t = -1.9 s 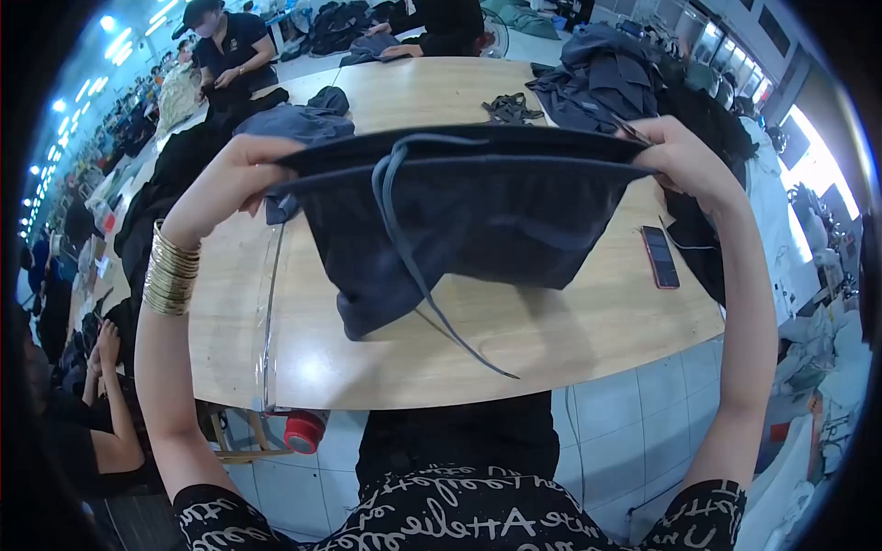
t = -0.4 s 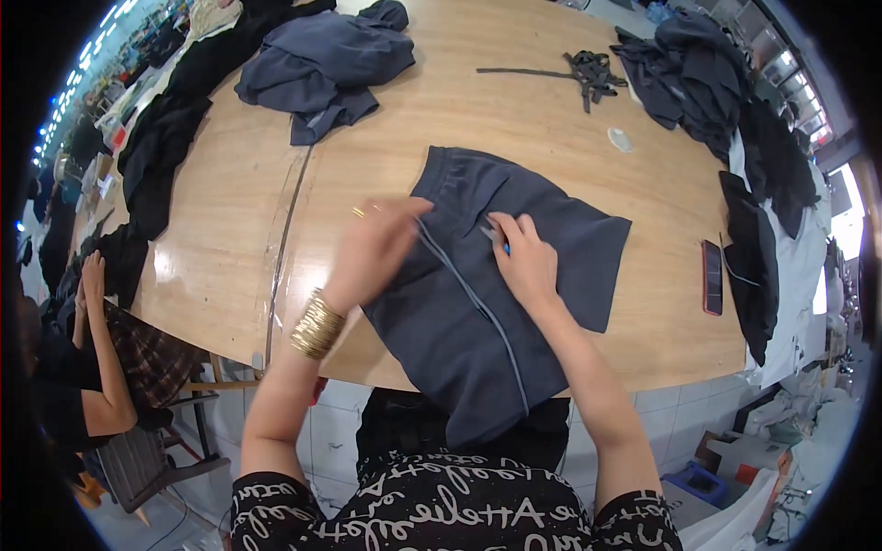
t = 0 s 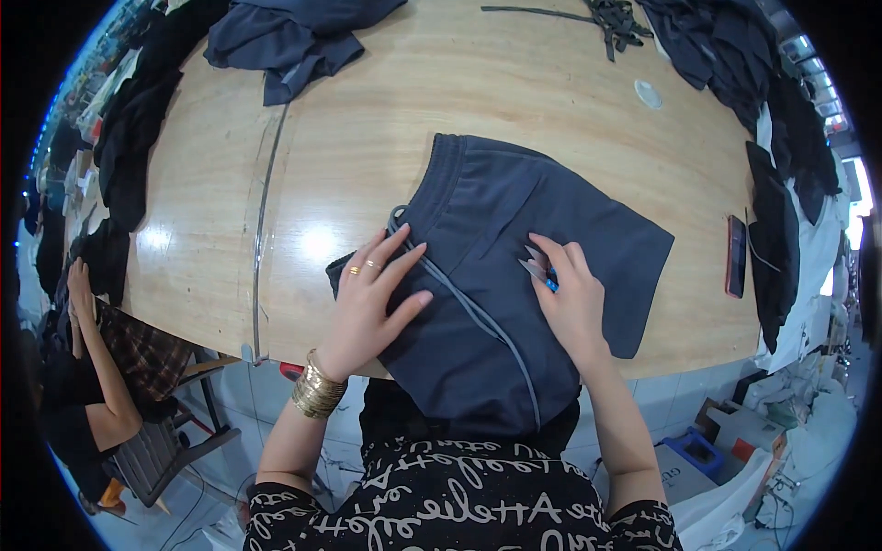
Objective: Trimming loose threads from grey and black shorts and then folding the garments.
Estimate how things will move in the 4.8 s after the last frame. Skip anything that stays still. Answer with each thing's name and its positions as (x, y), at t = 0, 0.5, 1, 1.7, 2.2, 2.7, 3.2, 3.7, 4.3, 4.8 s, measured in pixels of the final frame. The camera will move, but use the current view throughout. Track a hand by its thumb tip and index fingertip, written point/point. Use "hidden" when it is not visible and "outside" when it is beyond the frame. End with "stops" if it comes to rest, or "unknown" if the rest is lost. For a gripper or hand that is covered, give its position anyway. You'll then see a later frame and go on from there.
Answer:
grey drawstring shorts: (503, 282) (504, 280) (503, 280) (500, 276) (512, 280) (517, 278) (518, 276) (516, 288) (523, 297) (516, 310)
blue thread snips: (543, 274) (526, 277) (525, 270) (527, 285) (544, 285) (524, 300) (516, 299) (570, 269) (605, 287) (584, 297)
left hand: (426, 300)/(424, 246) (471, 268)/(478, 256) (471, 256)/(467, 249) (430, 241)/(412, 231) (479, 279)/(463, 234) (476, 287)/(469, 242) (476, 292)/(470, 244) (468, 305)/(464, 252) (481, 247)/(485, 220) (495, 271)/(501, 246)
right hand: (537, 270)/(539, 239) (519, 273)/(519, 251) (511, 276)/(528, 260) (510, 286)/(531, 273) (522, 282)/(536, 265) (507, 303)/(526, 289) (501, 303)/(520, 291) (543, 269)/(567, 255) (574, 265)/(577, 255) (544, 273)/(543, 268)

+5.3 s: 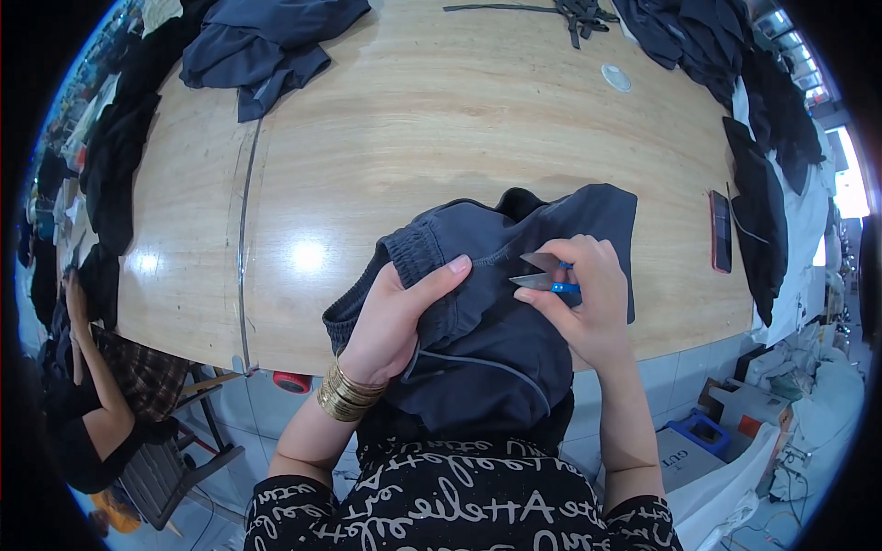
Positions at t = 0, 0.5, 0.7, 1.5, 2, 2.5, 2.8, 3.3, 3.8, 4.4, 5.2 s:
grey drawstring shorts: (489, 303) (487, 302) (486, 301) (486, 295) (484, 298) (486, 296) (485, 296) (472, 203) (420, 184) (419, 190) (447, 243)
blue thread snips: (553, 277) (527, 265) (520, 263) (549, 255) (530, 257) (561, 247) (617, 236) (730, 175) (602, 294) (511, 296) (635, 219)
left hand: (461, 262)/(470, 241) (463, 261)/(473, 243) (463, 261)/(473, 243) (438, 254)/(446, 229) (440, 258)/(447, 238) (437, 259)/(445, 233) (416, 264)/(422, 239) (237, 168)/(273, 125) (297, 241)/(268, 211) unknown
right hand: (516, 291)/(546, 255) (508, 285)/(531, 253) (508, 283)/(529, 254) (519, 270)/(543, 245) (502, 272)/(527, 246) (524, 261)/(547, 238) (562, 234)/(573, 197) (690, 156)/(693, 141) (600, 289)/(594, 272) (512, 284)/(502, 251) (613, 210)/(614, 199)

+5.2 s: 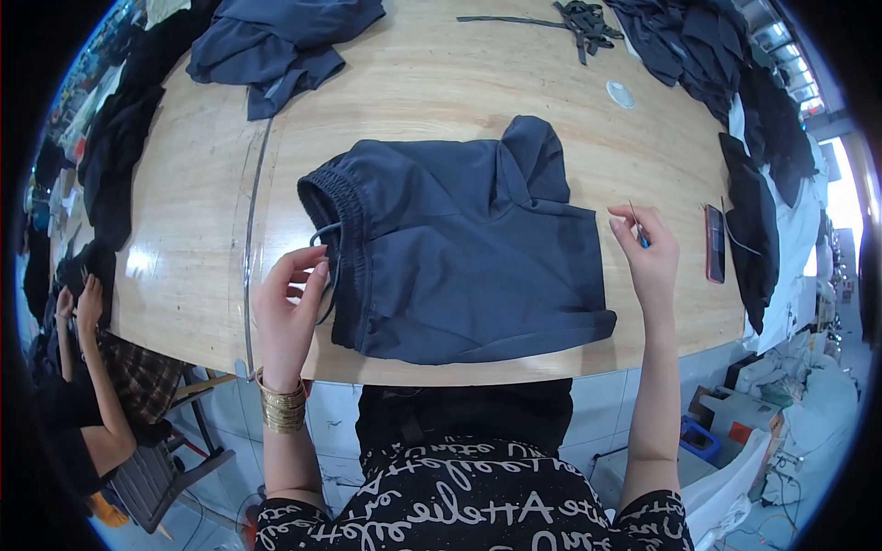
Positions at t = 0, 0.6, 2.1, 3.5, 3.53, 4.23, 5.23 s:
grey drawstring shorts: (458, 251) (469, 252) (426, 268) (424, 280) (425, 281) (431, 283) (399, 225)
blue thread snips: (639, 231) (552, 188) (597, 268) (616, 254) stops
left hand: (320, 265)/(320, 250) (484, 227)/(488, 179) (457, 308)/(441, 301) (457, 322)/(448, 305) (458, 324)/(449, 307) (495, 320)/(492, 301) (303, 298)/(302, 296)
right hand: (615, 222)/(617, 211) (523, 184)/(533, 185) (583, 266)/(592, 250) (493, 298)/(488, 280) (494, 296)/(489, 279) (550, 274)/(553, 267) (484, 287)/(485, 254)

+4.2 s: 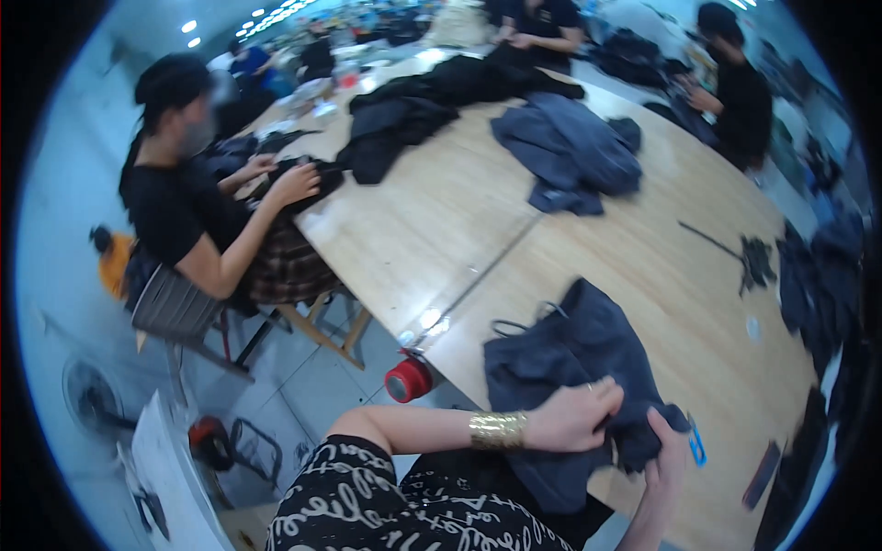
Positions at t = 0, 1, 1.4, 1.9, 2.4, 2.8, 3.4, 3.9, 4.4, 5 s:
grey drawstring shorts: (576, 379) (579, 332) (594, 336) (585, 344) (587, 348) (583, 355) (584, 365) (583, 355) (604, 370) (601, 368)
left hand: (601, 424)/(609, 408) (487, 333)/(482, 332) (545, 379)/(547, 393) (559, 376)/(564, 392) (555, 391)/(579, 397) (571, 404)/(588, 405) (596, 406)/(602, 424) (586, 416)/(582, 408) (597, 414)/(592, 405) (591, 403)/(590, 390)
right hand: (651, 410)/(653, 408) (607, 398)/(616, 382) (619, 395)/(628, 377) (634, 396)/(641, 389) (626, 402)/(639, 389) (617, 404)/(635, 386) (611, 418)/(624, 402) (606, 421)/(611, 422) (612, 432)/(614, 432) (640, 419)/(633, 421)

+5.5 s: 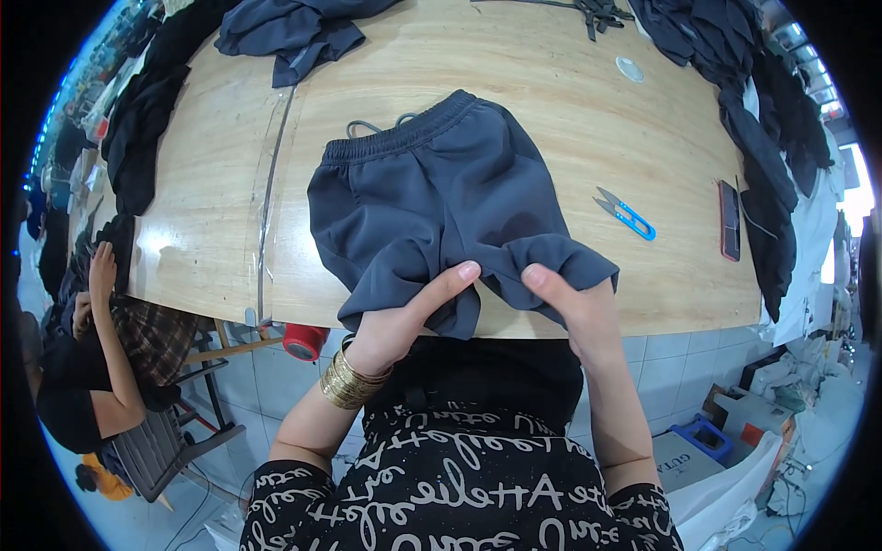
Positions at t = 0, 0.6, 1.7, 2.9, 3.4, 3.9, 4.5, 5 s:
grey drawstring shorts: (441, 214) (429, 215) (441, 208) (439, 211) (441, 213) (441, 208) (439, 242) (437, 231)
left hand: (468, 268)/(469, 259) (493, 270)/(481, 274) (457, 250)/(470, 237) (480, 260)/(479, 252) (466, 256)/(461, 245) (467, 262)/(467, 242) (281, 215)/(301, 215) (408, 185)/(418, 167)
right hand: (527, 262)/(520, 260) (514, 272)/(515, 256) (505, 258)/(514, 250) (505, 256)/(523, 276) (502, 252)/(517, 266) (511, 257)/(520, 273) (573, 338)/(577, 352) (513, 235)/(517, 197)

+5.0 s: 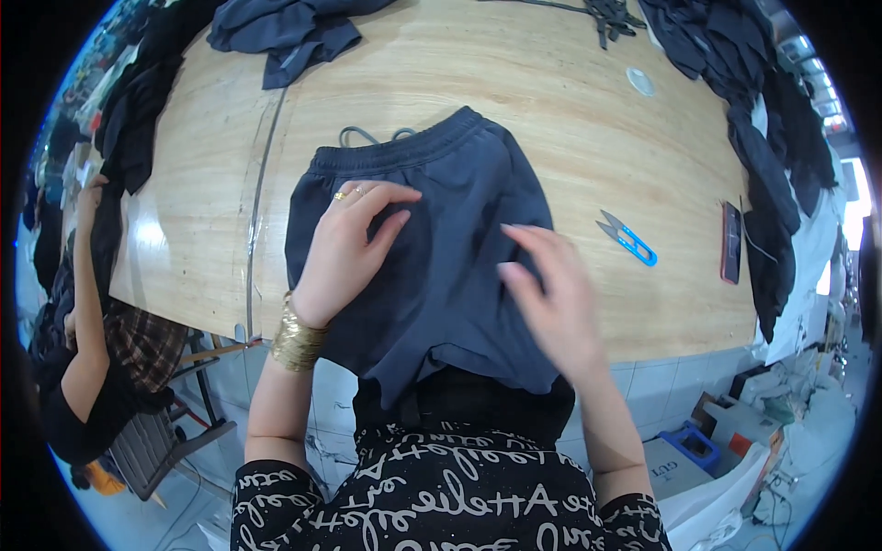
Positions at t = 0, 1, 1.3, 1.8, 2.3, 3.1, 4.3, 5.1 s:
grey drawstring shorts: (430, 262) (435, 252) (379, 212) (400, 243) (432, 258) (429, 250) (447, 269) (468, 272)
blue thread snips: (628, 240) (628, 240) (628, 240) (610, 246) (569, 265) (505, 297) (579, 299) (543, 293)
left hand: (401, 212)/(412, 193) (419, 186)/(407, 173) (259, 117)/(272, 107) (376, 231)/(386, 201) (421, 271)/(421, 230) (434, 290)/(426, 237) (223, 247)/(229, 226) (379, 258)/(417, 225)
right hand: (509, 269)/(515, 227) (461, 220)/(458, 172) (617, 212)/(635, 186) (608, 253)/(620, 228) (570, 266)/(569, 256) (484, 303)/(507, 279) (536, 301)/(546, 279) (530, 303)/(528, 264)

